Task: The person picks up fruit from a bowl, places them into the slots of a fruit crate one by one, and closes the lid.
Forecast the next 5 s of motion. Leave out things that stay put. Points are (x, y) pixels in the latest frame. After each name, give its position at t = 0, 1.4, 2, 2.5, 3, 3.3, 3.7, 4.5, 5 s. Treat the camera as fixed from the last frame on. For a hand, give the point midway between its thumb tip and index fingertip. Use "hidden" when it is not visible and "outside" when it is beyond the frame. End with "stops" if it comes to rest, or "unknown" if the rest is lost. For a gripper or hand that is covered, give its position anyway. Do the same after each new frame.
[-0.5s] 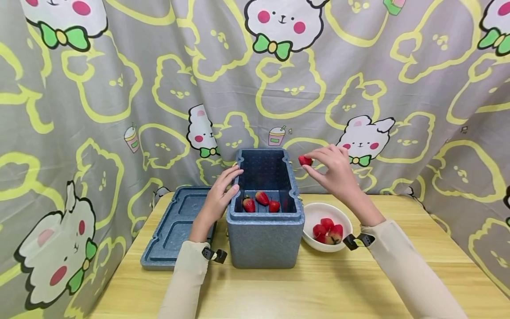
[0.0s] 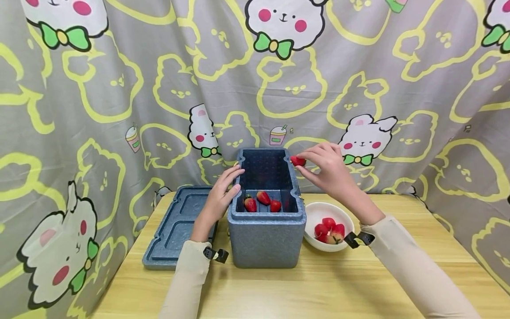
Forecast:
small red strawberry: (298, 160) (277, 178) (273, 183) hidden hidden hidden hidden hidden hidden
right hand: (298, 164) (277, 183) (272, 188) (272, 186) (276, 183) (282, 181) (297, 176) (318, 207) (319, 223)

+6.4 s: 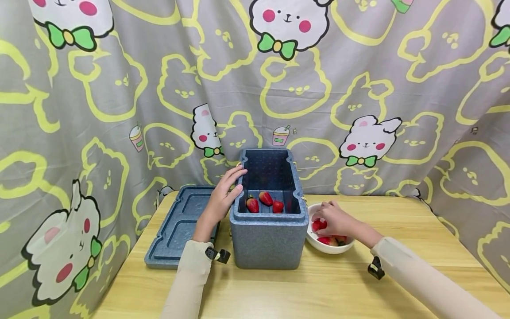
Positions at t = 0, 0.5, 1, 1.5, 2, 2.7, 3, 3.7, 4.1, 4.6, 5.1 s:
round red strawberry: (319, 225) (319, 224) (321, 210) (322, 192) (324, 177) (308, 158) (294, 159) (279, 168) (278, 172) (276, 177) (275, 181)
right hand: (317, 231) (317, 229) (319, 214) (322, 195) (323, 179) (306, 160) (292, 160) (276, 171) (275, 175) (272, 182) (271, 186)

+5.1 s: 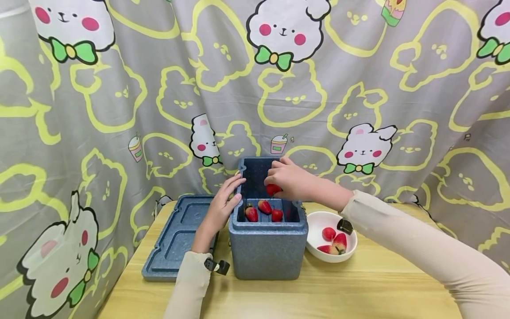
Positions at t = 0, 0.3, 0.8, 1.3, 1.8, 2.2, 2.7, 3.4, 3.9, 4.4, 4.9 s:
plump red strawberry: (329, 234) (329, 234) (329, 234) (329, 234) (329, 234) (329, 234) (329, 234) (329, 234) (329, 234) (326, 230) (319, 230)
right hand: (270, 194) (270, 192) (272, 192) (276, 187) (299, 177) (315, 187) (319, 204) (324, 227) (328, 233) (328, 235) (319, 234)

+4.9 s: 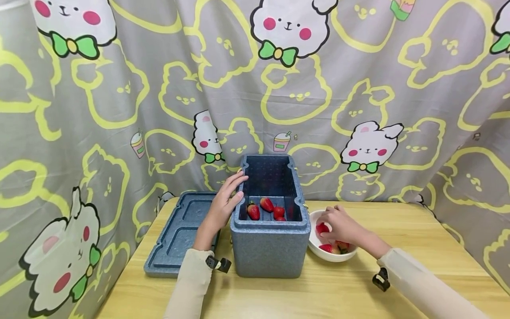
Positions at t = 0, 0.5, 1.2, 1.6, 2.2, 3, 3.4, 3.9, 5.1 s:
plump red strawberry: (322, 229) (322, 209) (312, 168) (290, 173) (276, 186) (265, 207) stops
right hand: (321, 233) (322, 211) (315, 172) (292, 176) (276, 188) (276, 188) (282, 183) (311, 183) (327, 240)

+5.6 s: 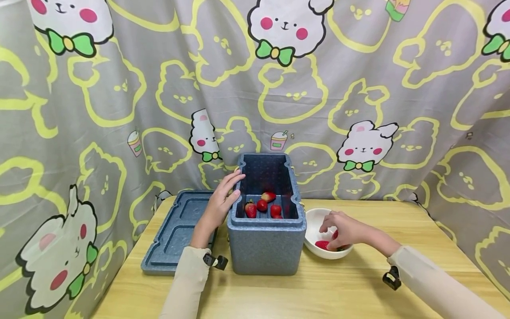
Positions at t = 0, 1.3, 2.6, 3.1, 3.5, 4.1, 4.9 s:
large pale-topped strawberry: (336, 238) (317, 230) (314, 165) (276, 178) (269, 182) (267, 187) hidden
right hand: (325, 243) (316, 235) (315, 168) (277, 179) (269, 185) (267, 189) (266, 189)

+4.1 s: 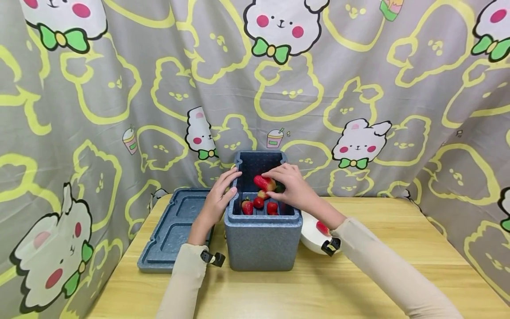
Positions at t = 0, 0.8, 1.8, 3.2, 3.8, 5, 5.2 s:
long pale-topped strawberry: (323, 229) (323, 229) (323, 229) (323, 229) (325, 227) (315, 211) (316, 203)
right hand: (264, 186) (262, 187) (264, 185) (323, 217) (329, 229) (317, 214) (318, 207)

